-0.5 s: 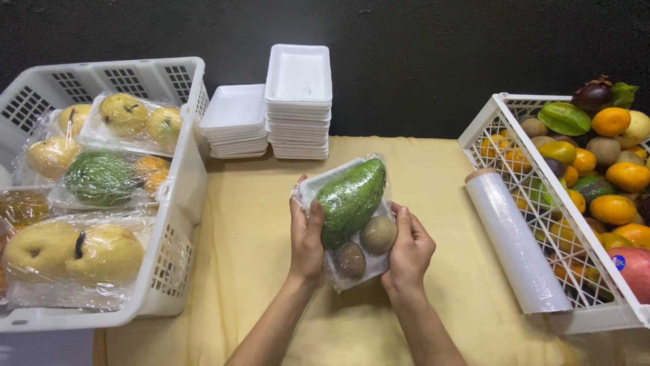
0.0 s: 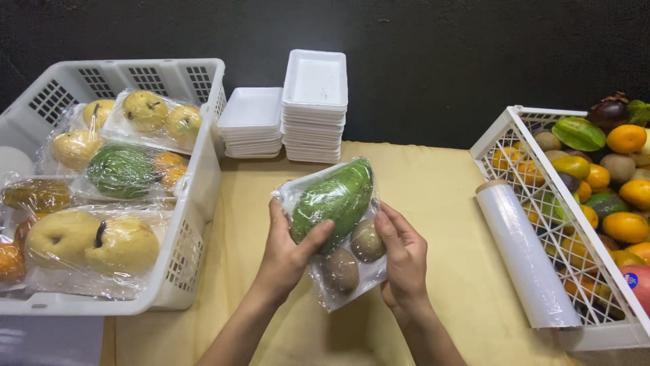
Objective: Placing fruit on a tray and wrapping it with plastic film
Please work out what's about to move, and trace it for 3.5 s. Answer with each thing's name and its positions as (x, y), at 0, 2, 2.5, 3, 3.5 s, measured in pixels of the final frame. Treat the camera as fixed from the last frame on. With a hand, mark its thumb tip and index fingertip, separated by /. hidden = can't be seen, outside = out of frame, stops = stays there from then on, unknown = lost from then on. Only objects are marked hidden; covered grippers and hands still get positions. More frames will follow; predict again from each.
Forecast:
plastic-wrapped tray with avocado and two kiwis: (334, 232) hidden hidden outside outside
right hand: (379, 215)/(373, 201) (358, 226)/(336, 218) (355, 227)/(336, 219) (355, 232)/(339, 224) (367, 232)/(352, 225)

